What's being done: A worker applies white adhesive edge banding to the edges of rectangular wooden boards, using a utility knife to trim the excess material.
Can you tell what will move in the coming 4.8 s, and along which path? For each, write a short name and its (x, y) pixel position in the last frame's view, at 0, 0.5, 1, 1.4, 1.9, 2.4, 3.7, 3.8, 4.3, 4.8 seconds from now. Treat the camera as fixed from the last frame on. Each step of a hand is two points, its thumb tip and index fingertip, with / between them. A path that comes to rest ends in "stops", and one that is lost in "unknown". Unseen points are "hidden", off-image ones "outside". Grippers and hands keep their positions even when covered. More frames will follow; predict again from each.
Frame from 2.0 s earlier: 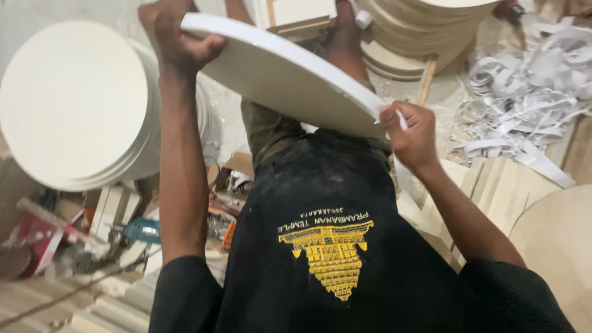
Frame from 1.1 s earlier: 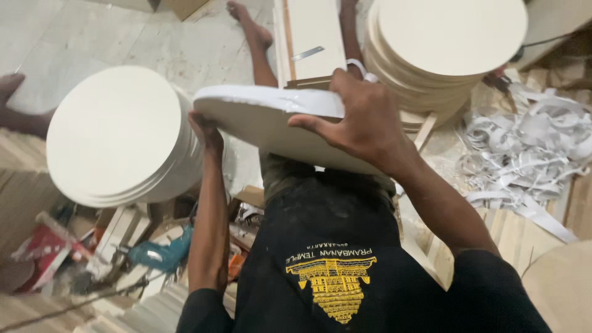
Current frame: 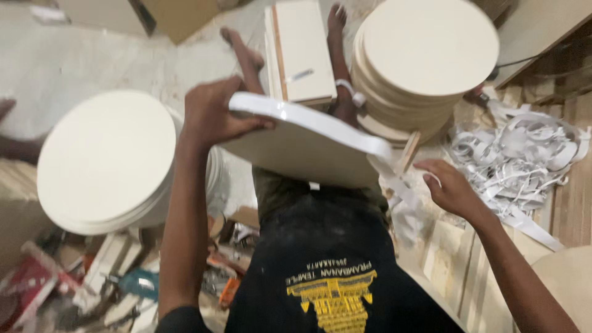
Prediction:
round cream wooden board: (303, 146) (302, 158) (304, 164) (302, 169) (295, 151) (290, 153) (303, 109) (304, 125) (288, 154) (265, 167)
white edge banding strip: (356, 137) (337, 140) (368, 134) (370, 155) (344, 149) (340, 147) (355, 66) (340, 87) (267, 120) (246, 137)
left hand: (272, 124)/(239, 103) (267, 133)/(233, 112) (277, 136)/(231, 125) (278, 142)/(229, 127) (272, 132)/(230, 112) (316, 175)/(287, 100) (198, 126)/(232, 107) (221, 149)/(256, 135) (201, 169)/(214, 153) (227, 125)/(226, 124)
right hand: (426, 175)/(415, 165) (345, 169)/(363, 149) (463, 130)/(468, 173) (475, 168)/(494, 210) (376, 177)/(384, 198) (375, 172)/(364, 177) (413, 77)/(422, 115) (370, 78)/(388, 109) (280, 110)/(312, 125) (254, 124)/(282, 138)

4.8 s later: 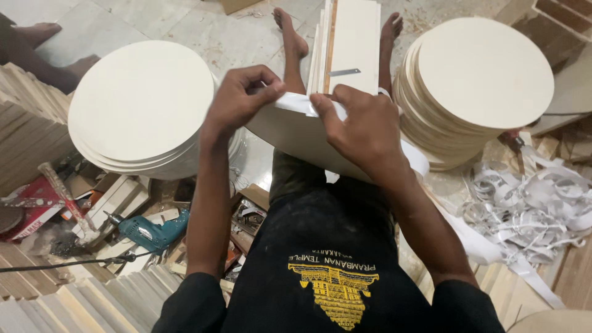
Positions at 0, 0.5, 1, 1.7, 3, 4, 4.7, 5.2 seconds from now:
round cream wooden board: (310, 139) (307, 132) (306, 129) (338, 137) (339, 139) (333, 140) stops
white edge banding strip: (301, 104) (289, 95) (283, 92) (418, 145) (378, 110) (374, 141) (369, 147) (370, 147)
left hand: (285, 89)/(283, 88) (265, 81)/(268, 79) (260, 74)/(278, 73) (308, 117)/(288, 92) (316, 115)/(270, 92) (297, 118)/(256, 92) (289, 118)/(256, 92) (289, 114)/(252, 93)
right hand: (316, 91)/(335, 113) (308, 87)/(331, 108) (305, 87)/(322, 102) (585, 209)/(583, 221) (441, 106)/(498, 156) (409, 154)/(434, 186) (399, 167)/(428, 195) (409, 171)/(408, 179)

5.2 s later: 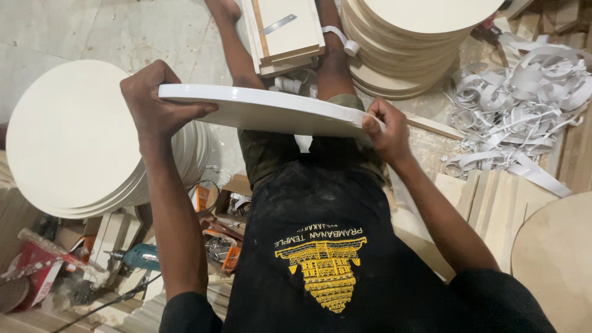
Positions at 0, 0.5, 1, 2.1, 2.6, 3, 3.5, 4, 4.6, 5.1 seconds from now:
round cream wooden board: (273, 111) (249, 101) (274, 115) (271, 104) (277, 100) (290, 97) (287, 96) (285, 94) (289, 103) (286, 97)
white edge banding strip: (319, 107) (304, 72) (299, 76) (229, 61) (272, 44) (265, 46) (378, 82) (307, 66) (344, 46) (341, 82)
left hand: (220, 102)/(170, 93) (172, 100)/(150, 104) (177, 124)/(191, 113) (216, 76)/(195, 76) (233, 62)/(230, 39) (274, 82)/(228, 50) (262, 82)/(217, 61) (259, 82)/(219, 19) (269, 84)/(200, 72) (270, 75)/(203, 63)
right hand: (368, 119)/(374, 125) (355, 78)/(357, 87) (260, 78)/(328, 78) (245, 52)/(305, 59) (244, 42)/(300, 48) (285, 33)/(343, 40) (492, 106)/(489, 114) (334, 114)/(354, 86) (449, 12)/(507, 48) (401, 105)/(411, 121)

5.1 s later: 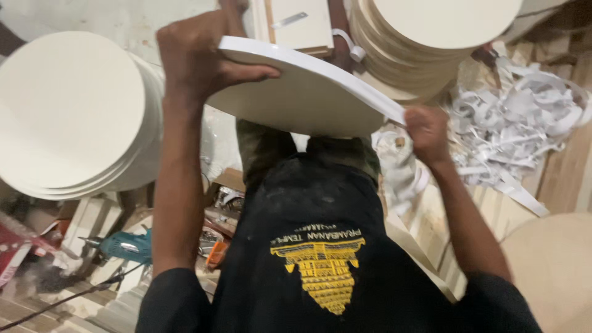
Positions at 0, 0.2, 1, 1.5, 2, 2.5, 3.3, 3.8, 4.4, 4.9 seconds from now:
round cream wooden board: (296, 93) (297, 94) (269, 89) (271, 95) (294, 104) (297, 103) (309, 105) (301, 107) (297, 98) (289, 102)
white edge banding strip: (352, 85) (343, 85) (329, 72) (258, 44) (271, 68) (373, 97) (334, 73) (344, 84) (337, 92) (327, 101)
left hand: (283, 68)/(216, 48) (278, 73)/(207, 50) (189, 74)/(154, 66) (189, 79)/(177, 77) (279, 102)/(236, 68) (268, 94)/(225, 69) (276, 94)/(217, 76) (274, 90)/(204, 66) (265, 81)/(198, 57) (246, 87)/(183, 67)
right hand: (405, 115)/(412, 132) (395, 107)/(387, 119) (374, 62)/(379, 90) (277, 21)/(302, 40) (291, 52)/(333, 65) (491, 109)/(483, 120) (379, 89)/(415, 83) (422, 95)/(480, 122) (377, 111)/(376, 131) (357, 112)/(372, 133)

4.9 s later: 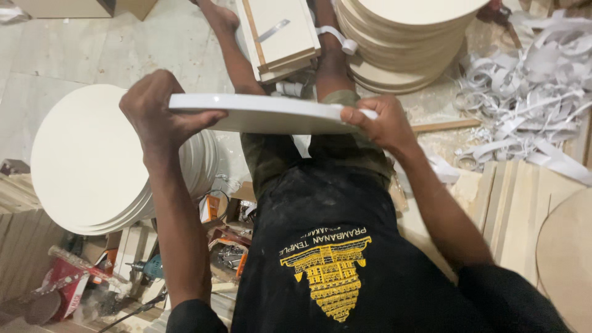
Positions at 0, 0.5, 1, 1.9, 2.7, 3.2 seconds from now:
round cream wooden board: (273, 116) (246, 119) (230, 133) (264, 132) (277, 118) (286, 72)
white edge banding strip: (310, 107) (304, 99) (220, 108) (349, 91) (338, 100) (365, 19)
left hand: (228, 111)/(168, 105) (183, 122)/(149, 119) (244, 130)/(201, 96) (302, 122)/(237, 100) (272, 99)/(279, 87) (294, 22)/(290, 26)
right hand: (344, 112)/(365, 129) (325, 101)/(346, 108) (231, 102)/(269, 99) (427, 61)/(485, 95) (381, 110)/(393, 131) (427, 56)/(418, 82)

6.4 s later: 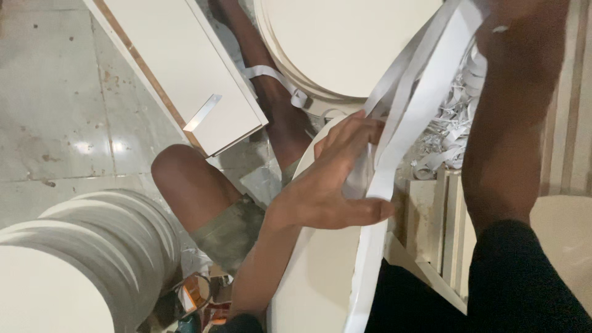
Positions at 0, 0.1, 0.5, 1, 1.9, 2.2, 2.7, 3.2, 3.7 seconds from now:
round cream wooden board: (324, 254) (324, 258) (318, 261) (318, 272) (357, 248) (376, 250) (385, 252) (379, 249) (378, 247)
white edge banding strip: (412, 120) (409, 119) (395, 133) (386, 198) (427, 169) (443, 167) (445, 171) (436, 167) (414, 216)
metal utility knife blade: (203, 113) (203, 113) (203, 113) (200, 117) (513, 136) (396, 240) (376, 232) (381, 217) (483, 187)
left hand: (390, 211)/(388, 137) (392, 216)/(387, 158) (396, 193)/(402, 172) (401, 238)/(411, 220) (440, 184)/(439, 208) (456, 174)/(439, 190) (456, 182)/(469, 189) (452, 170)/(460, 172) (391, 241)/(446, 195)

